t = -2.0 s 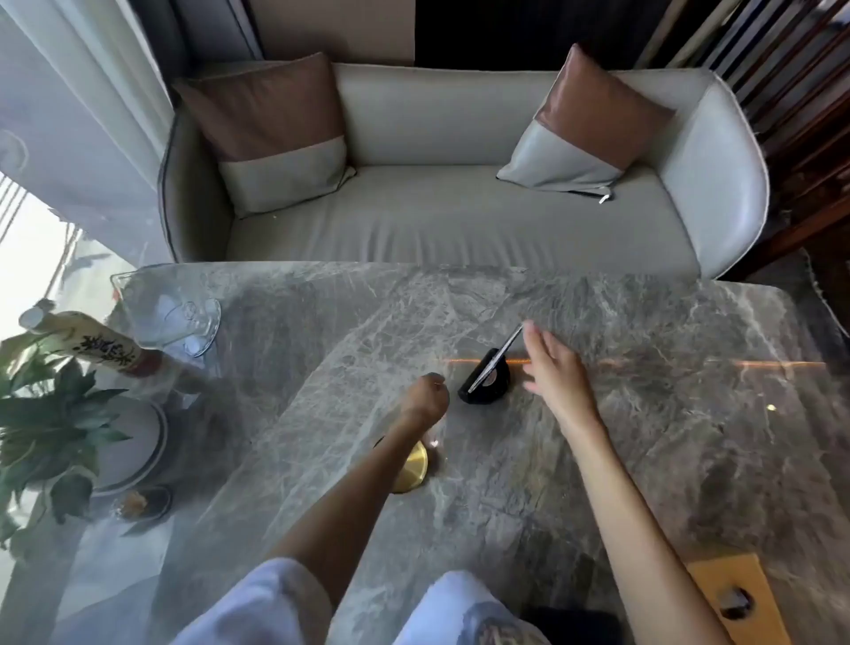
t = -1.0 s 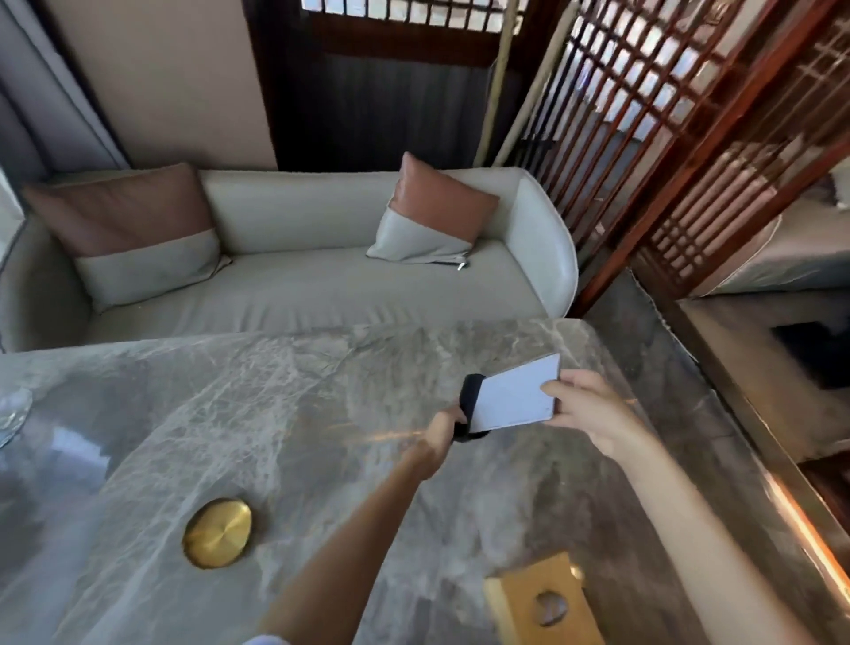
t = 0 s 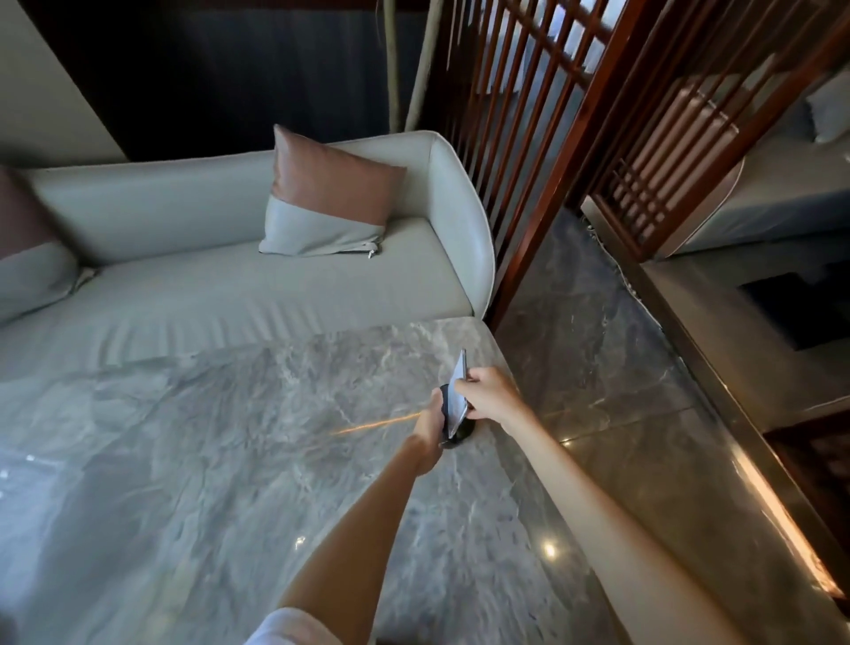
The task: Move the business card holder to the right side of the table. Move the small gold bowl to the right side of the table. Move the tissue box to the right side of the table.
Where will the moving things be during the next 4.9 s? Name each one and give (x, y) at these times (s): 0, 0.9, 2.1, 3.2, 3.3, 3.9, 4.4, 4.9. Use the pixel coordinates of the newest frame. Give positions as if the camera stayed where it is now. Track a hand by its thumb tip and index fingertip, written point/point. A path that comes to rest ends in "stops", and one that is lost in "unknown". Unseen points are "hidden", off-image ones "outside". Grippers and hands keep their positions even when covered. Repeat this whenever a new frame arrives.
small gold bowl: outside outside (19, 596) (480, 506) stops
left hand: (448, 391)/(469, 406) outside outside (451, 517)/(453, 502) (449, 519)/(452, 506) (278, 608)/(290, 587) outside outside
right hand: (459, 389)/(461, 399) outside (59, 595)/(73, 556) (509, 518)/(506, 503) (508, 521)/(507, 505) (453, 595)/(452, 575) outside outside

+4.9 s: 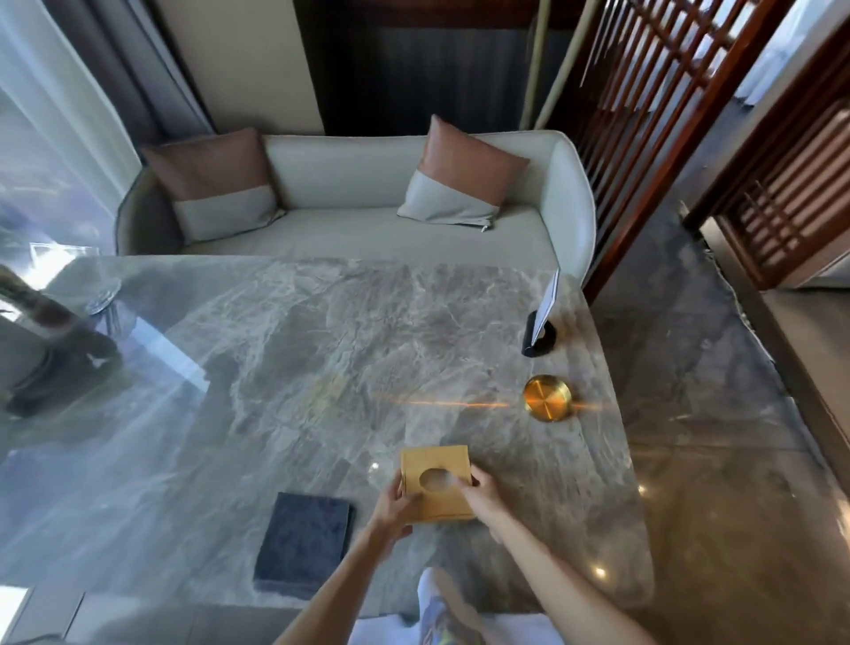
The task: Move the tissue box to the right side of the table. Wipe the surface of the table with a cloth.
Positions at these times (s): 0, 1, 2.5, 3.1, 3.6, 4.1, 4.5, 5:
yellow tissue box: (437, 483) (567, 529) (574, 531) stops
dark folded cloth: (304, 543) hidden (306, 537) (379, 459) (435, 399) (363, 379) (308, 404) (379, 383)
left hand: (426, 494)/(420, 471) (569, 504)/(574, 488) (257, 567)/(247, 567) unknown
right hand: (449, 478)/(458, 468) (579, 553)/(600, 567) (287, 547)/(313, 521) unknown

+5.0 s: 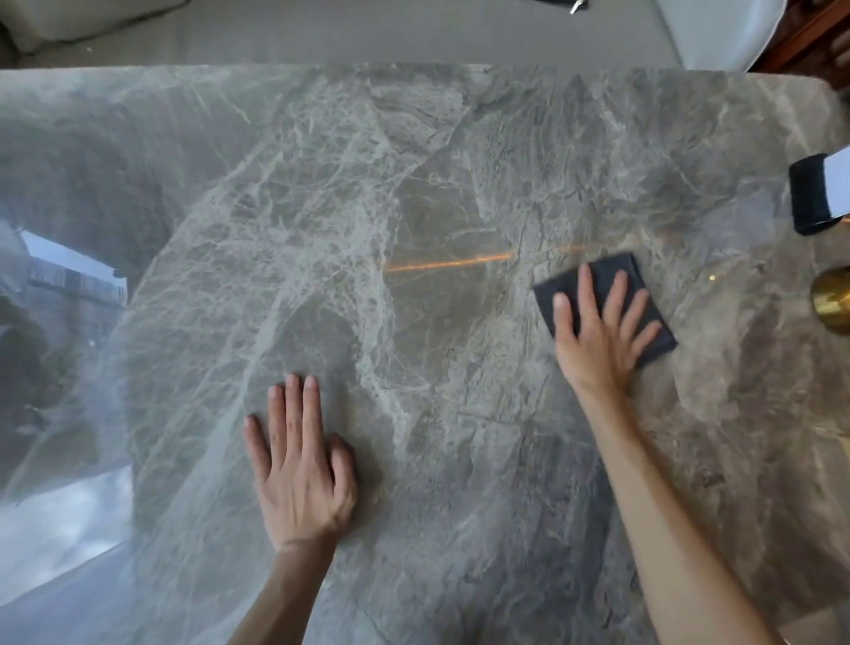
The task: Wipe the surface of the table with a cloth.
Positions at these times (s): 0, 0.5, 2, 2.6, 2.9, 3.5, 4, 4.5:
dark folded cloth: (604, 313) (653, 341) (626, 288) (658, 256) (480, 491) (479, 336) (540, 623) outside
left hand: (333, 442)/(306, 382) (331, 444)/(304, 383) (331, 444)/(305, 382) (331, 441)/(302, 382) (331, 441)/(305, 382) (333, 442)/(302, 384) outside outside
right hand: (562, 298)/(587, 270) (603, 324)/(627, 293) (583, 313)/(581, 267) (610, 242)/(633, 209) (473, 571)/(434, 529) (446, 379)/(432, 335) outside/(473, 620) outside

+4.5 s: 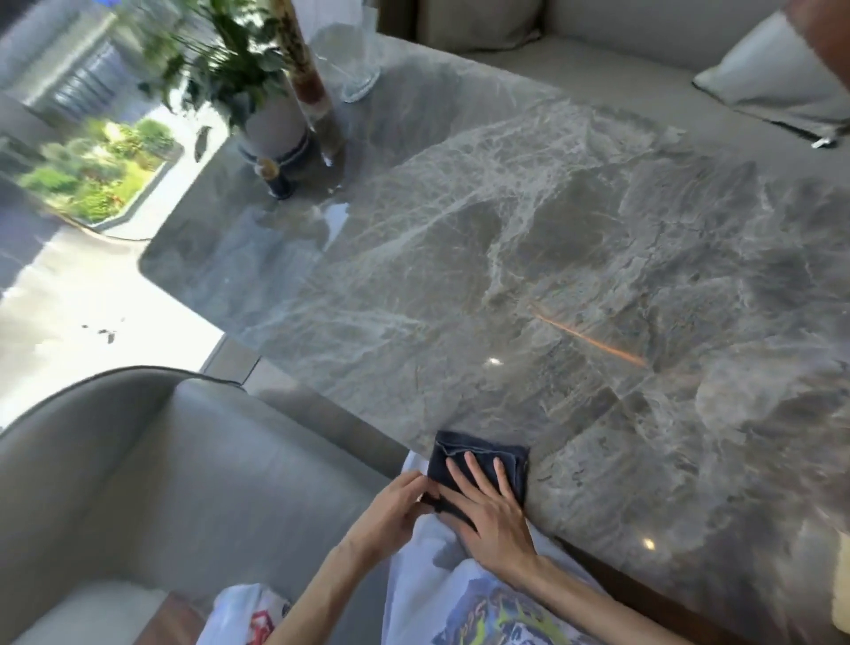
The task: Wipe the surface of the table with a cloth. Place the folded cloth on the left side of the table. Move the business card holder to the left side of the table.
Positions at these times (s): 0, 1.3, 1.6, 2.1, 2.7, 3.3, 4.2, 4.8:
dark folded cloth: (478, 475) (378, 193) (379, 121) (380, 179) (359, 171) stops
left hand: (427, 498)/(437, 496) (299, 102)/(300, 118) (307, 43)/(321, 49) (316, 141)/(321, 149) (339, 128)/(342, 123) (459, 316)/(465, 306) (733, 395)/(738, 370) outside
right hand: (440, 510)/(431, 479) (378, 104)/(370, 128) (372, 64)/(367, 74) (365, 189)/(364, 170) (387, 142)/(401, 131) (603, 433)/(619, 422) outside outside

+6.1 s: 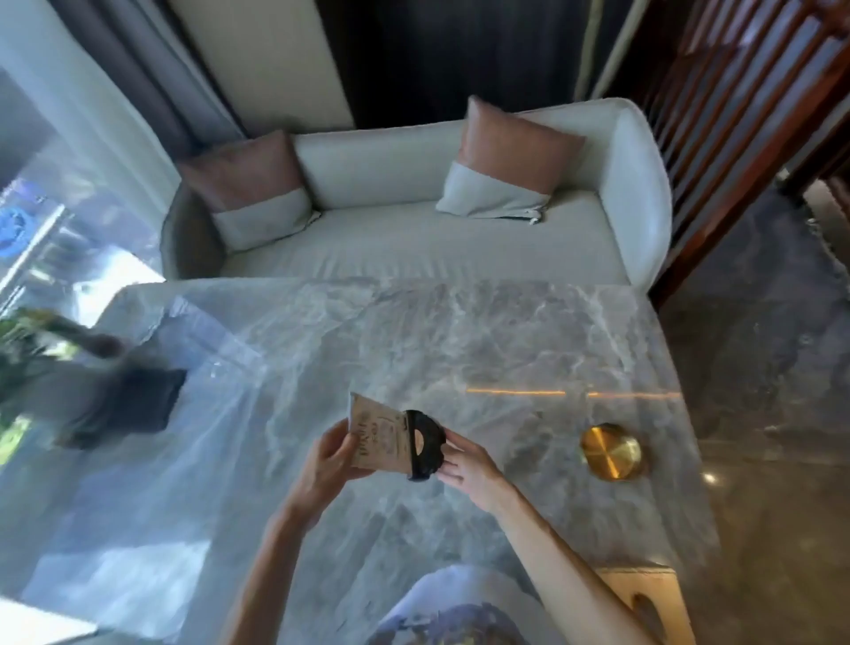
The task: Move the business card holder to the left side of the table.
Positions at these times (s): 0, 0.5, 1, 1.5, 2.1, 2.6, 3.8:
card holder with black base: (393, 439) (199, 558) (109, 619) (23, 556) outside outside outside
left hand: (357, 427)/(378, 421) (117, 569)/(149, 556) outside/(38, 631) outside outside outside outside
right hand: (440, 450)/(435, 429) (273, 555)/(277, 531) (210, 586)/(200, 573) (126, 537)/(118, 531) (9, 487)/(1, 489) (32, 481)/(47, 478) outside/(28, 475)

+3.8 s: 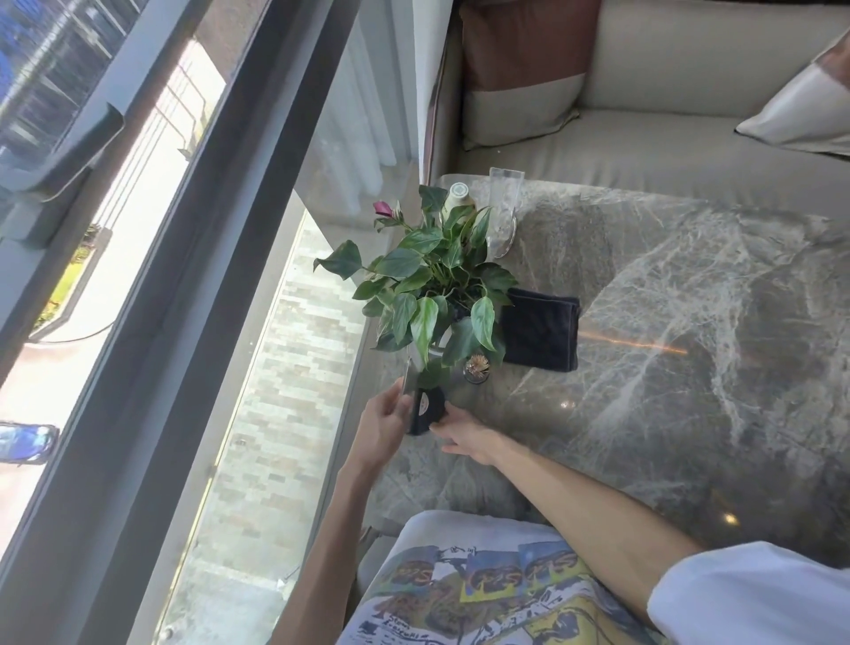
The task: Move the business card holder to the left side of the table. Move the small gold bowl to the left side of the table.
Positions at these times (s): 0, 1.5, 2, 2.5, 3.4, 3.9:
card holder with black base: (422, 403) outside stops
left hand: (409, 393)/(428, 383) outside/(832, 569) (842, 570)/(813, 538) outside outside outside
right hand: (427, 427)/(428, 406) outside outside outside outside outside

